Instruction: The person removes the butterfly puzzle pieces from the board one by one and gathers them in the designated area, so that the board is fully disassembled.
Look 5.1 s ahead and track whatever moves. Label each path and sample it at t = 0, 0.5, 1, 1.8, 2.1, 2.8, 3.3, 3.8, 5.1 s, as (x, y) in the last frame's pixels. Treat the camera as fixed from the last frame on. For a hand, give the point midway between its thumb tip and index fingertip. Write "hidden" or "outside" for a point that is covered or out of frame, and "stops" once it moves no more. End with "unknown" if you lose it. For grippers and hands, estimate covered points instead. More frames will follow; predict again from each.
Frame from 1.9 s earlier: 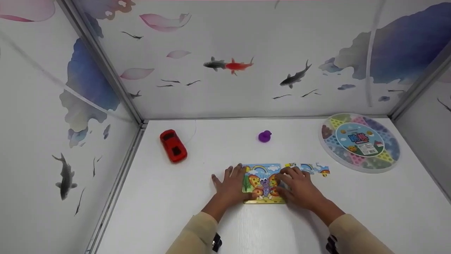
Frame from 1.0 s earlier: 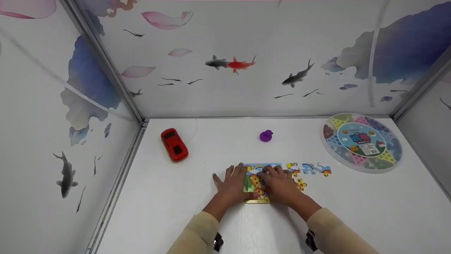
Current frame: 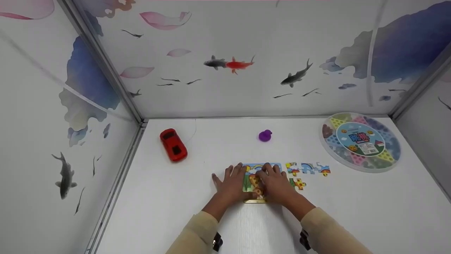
puzzle piece with purple butterfly face: hidden hidden hidden (264, 181) (264, 180) (272, 178) (300, 180) (315, 184) (313, 184)
right hand: (262, 183) (262, 184) (262, 182) (261, 186) (261, 184) (272, 180) (297, 181) (312, 187) (311, 188)

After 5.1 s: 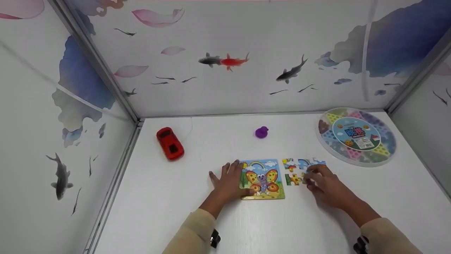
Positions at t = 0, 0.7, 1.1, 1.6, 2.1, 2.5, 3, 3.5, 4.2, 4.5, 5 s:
puzzle edge piece with yellow wing: (274, 178) (274, 178) (272, 179) (272, 179) (271, 179) (270, 178) (270, 179) (282, 176) (314, 175) (320, 176) (323, 179)
right hand: (307, 184) (278, 179) (270, 178) (270, 179) (270, 179) (269, 179) (269, 181) (282, 175) (315, 177) (320, 179) (322, 181)

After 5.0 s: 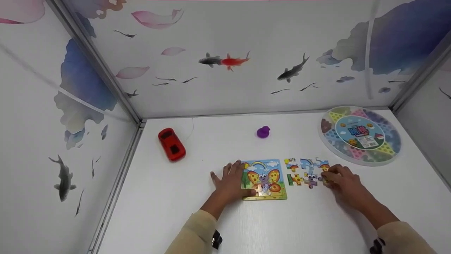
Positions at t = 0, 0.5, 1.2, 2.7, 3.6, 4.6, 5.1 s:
right hand: (325, 181) (325, 181) (323, 180) (251, 189) (250, 190) stops

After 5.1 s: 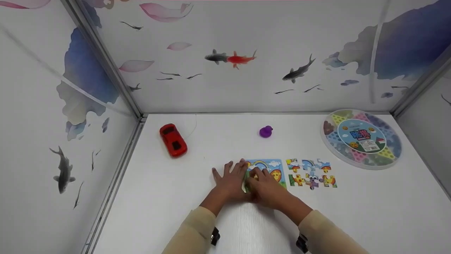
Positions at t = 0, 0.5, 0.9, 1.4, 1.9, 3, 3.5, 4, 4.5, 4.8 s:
green corner puzzle piece with wing tip: (248, 188) (247, 187) (261, 188) (287, 191) (299, 198) stops
right hand: (249, 191) (251, 193) (264, 188) (288, 194) (299, 203) (291, 197) (269, 186) stops

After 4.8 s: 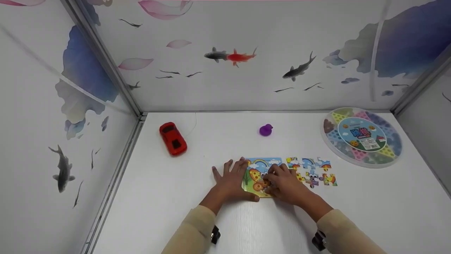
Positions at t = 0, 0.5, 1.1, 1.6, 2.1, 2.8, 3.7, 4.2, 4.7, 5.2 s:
puzzle piece with butterfly tail: (267, 186) (267, 185) (279, 182) (301, 187) (313, 198) (314, 198) (321, 196) stops
right hand: (266, 185) (266, 184) (278, 183) (298, 189) (312, 201) (308, 200) (273, 185) stops

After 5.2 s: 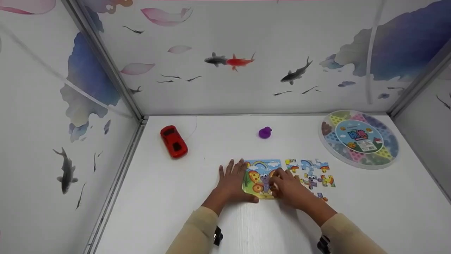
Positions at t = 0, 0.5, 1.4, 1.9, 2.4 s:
green corner puzzle piece with orange wing: (275, 188) (274, 187) (287, 188) (316, 193) (334, 199)
right hand: (273, 190) (273, 190) (287, 192) (315, 196) (330, 201)

